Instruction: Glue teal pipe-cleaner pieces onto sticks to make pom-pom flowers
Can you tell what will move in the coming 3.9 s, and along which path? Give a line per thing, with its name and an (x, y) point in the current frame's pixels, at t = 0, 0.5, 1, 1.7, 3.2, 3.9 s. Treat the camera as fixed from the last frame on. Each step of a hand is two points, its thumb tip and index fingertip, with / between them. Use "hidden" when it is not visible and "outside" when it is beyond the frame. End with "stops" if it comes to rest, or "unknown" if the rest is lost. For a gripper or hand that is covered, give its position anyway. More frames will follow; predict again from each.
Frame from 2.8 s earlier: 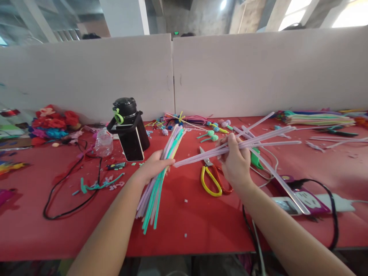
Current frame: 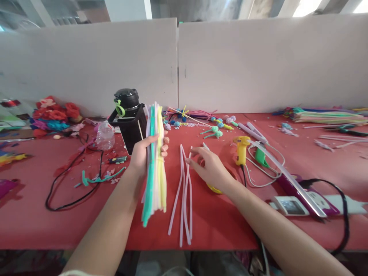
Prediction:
bundle of multicolored pipe cleaners: (155, 161) (159, 164) (162, 163) (83, 206) (173, 101) (173, 105)
left hand: (160, 136)/(167, 132) (174, 145)/(173, 144) (175, 152)/(169, 141) (91, 207)/(102, 185) (174, 101)/(179, 99) (177, 114)/(179, 110)
right hand: (185, 162)/(189, 154) (187, 173)/(185, 169) (189, 166)/(187, 169) (187, 166)/(185, 169) (182, 172)/(181, 175) (181, 175)/(179, 177)

